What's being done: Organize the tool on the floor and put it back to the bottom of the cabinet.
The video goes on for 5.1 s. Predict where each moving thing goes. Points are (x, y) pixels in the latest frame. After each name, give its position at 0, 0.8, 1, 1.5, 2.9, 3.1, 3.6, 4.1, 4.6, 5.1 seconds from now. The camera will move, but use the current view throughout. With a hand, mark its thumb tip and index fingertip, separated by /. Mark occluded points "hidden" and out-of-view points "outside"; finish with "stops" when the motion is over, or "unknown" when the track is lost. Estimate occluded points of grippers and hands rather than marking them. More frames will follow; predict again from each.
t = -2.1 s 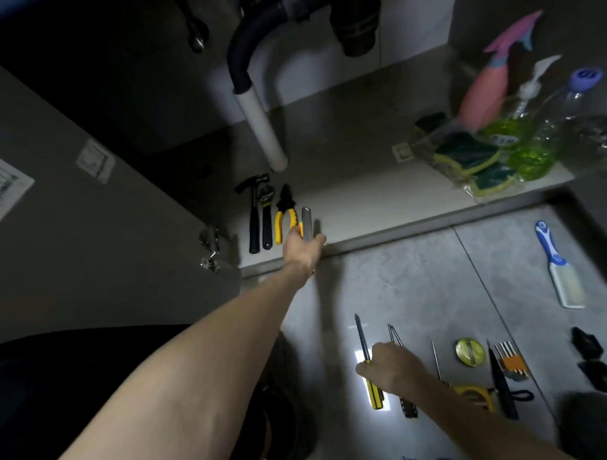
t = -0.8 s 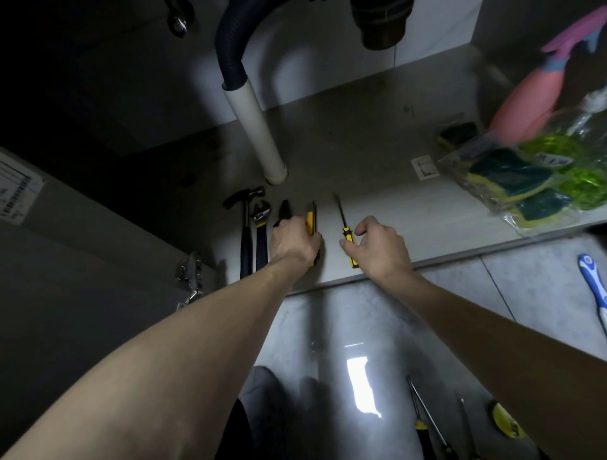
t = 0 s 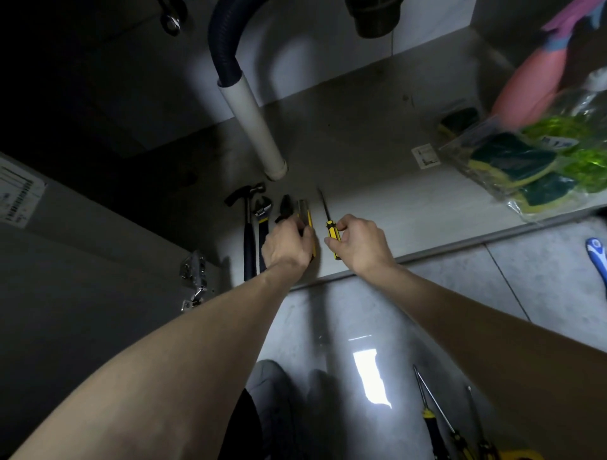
yellow striped screwdriver: (331, 226) (317, 228) stops
black and yellow screwdriver: (429, 414) (429, 414) (429, 414) (418, 415) (342, 225) (336, 225) (331, 224) stops
yellow striped screwdriver: (453, 432) (453, 432) (453, 432) (453, 433) (390, 215) (374, 217) (370, 219) (343, 220) (341, 213) (341, 213)
left hand: (307, 226)/(303, 229) (356, 341)/(354, 350) (413, 415)/(402, 412) (443, 440)/(419, 423) (347, 217)/(331, 220) (340, 219)/(328, 221) (331, 208)/(320, 215) (303, 246)/(300, 248) (374, 350)/(369, 349) (469, 448)/(460, 429)
right hand: (327, 237)/(338, 228) (416, 332)/(423, 345) (463, 404)/(473, 410) (465, 452)/(475, 444) (387, 215)/(397, 224) (375, 222)/(386, 220) (371, 233)/(379, 222) (343, 231)/(351, 222) (459, 357)/(459, 364) outside/(521, 451)

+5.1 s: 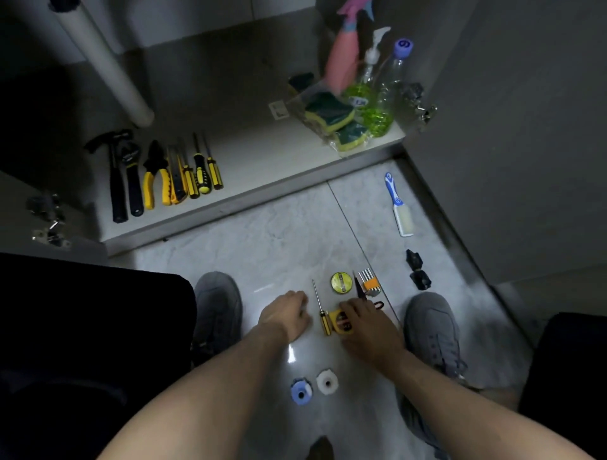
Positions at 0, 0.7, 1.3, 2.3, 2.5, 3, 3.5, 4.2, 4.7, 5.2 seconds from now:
small yellow screwdriver: (322, 312) (322, 312) (322, 312) (322, 312) (322, 312) (323, 312) (323, 309) (234, 163) (225, 143) (224, 164)
yellow tape measure: (342, 322) (390, 281) (323, 178) (264, 155) stops
tape roll with yellow label: (341, 283) (346, 286) (271, 162) (249, 134) stops
black tester pen: (359, 288) (359, 288) (359, 288) (359, 288) (359, 288) (355, 305) (351, 301) (294, 220) (253, 164) (238, 168)
left hand: (307, 312)/(304, 305) (348, 294)/(350, 272) (279, 171)/(271, 153) (233, 146)/(242, 128) (235, 153)/(242, 142) (326, 303)/(310, 314) (325, 313)/(317, 313) (243, 167)/(234, 175) (232, 161)/(220, 155) (226, 153)/(218, 154)
right hand: (348, 343)/(342, 309) (385, 268)/(388, 286) (317, 170)/(318, 174) (263, 168)/(275, 142) (298, 184)/(298, 171) (355, 301)/(368, 316) (347, 310)/(354, 314) (293, 244)/(296, 249) (257, 179)/(259, 181) (248, 178)/(256, 169)

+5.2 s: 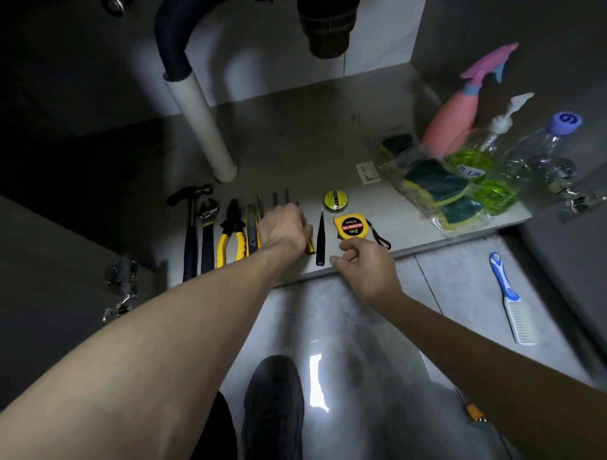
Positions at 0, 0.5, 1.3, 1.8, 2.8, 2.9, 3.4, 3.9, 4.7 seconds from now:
small blue round fitting: outside outside outside outside (376, 300) (381, 259) (366, 197) stops
small white round fitting: outside outside outside outside (408, 298) (409, 266) (389, 227) (381, 218) (380, 221)
left hand: (309, 221)/(299, 220) (273, 233)/(276, 239) outside outside (386, 316)/(373, 300) (394, 274)/(375, 261) (371, 213)/(357, 204) (366, 206)/(363, 191) (458, 374)/(452, 368)
right hand: (332, 255)/(341, 243) (320, 248)/(324, 242) (498, 448)/(494, 420) outside (402, 312)/(403, 292) (402, 278)/(403, 262) (377, 231)/(390, 216) (375, 224)/(388, 214) (544, 411)/(548, 406)

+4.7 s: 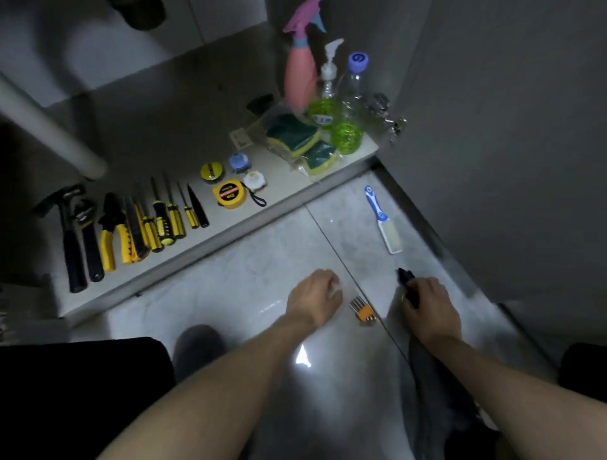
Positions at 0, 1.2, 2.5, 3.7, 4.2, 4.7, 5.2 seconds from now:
hex key set in orange holder: (364, 311) (235, 214) hidden (201, 198) stops
pair of black plastic clips: (409, 287) (311, 205) (286, 165) (281, 166) stops
blue and white brush: (383, 220) (383, 220) (383, 220) (352, 275) (346, 254) (273, 161) (274, 169)
left hand: (339, 290)/(337, 287) (236, 215)/(236, 220) (206, 184)/(211, 186) (324, 283)/(317, 282) (263, 185)/(254, 167) (240, 176)/(238, 167) (233, 165)/(230, 154)
right hand: (405, 297)/(410, 292) (307, 214)/(312, 217) (292, 171)/(298, 172) (367, 263)/(371, 263) (343, 265)/(343, 267) (280, 168)/(275, 169) (288, 191)/(287, 173)

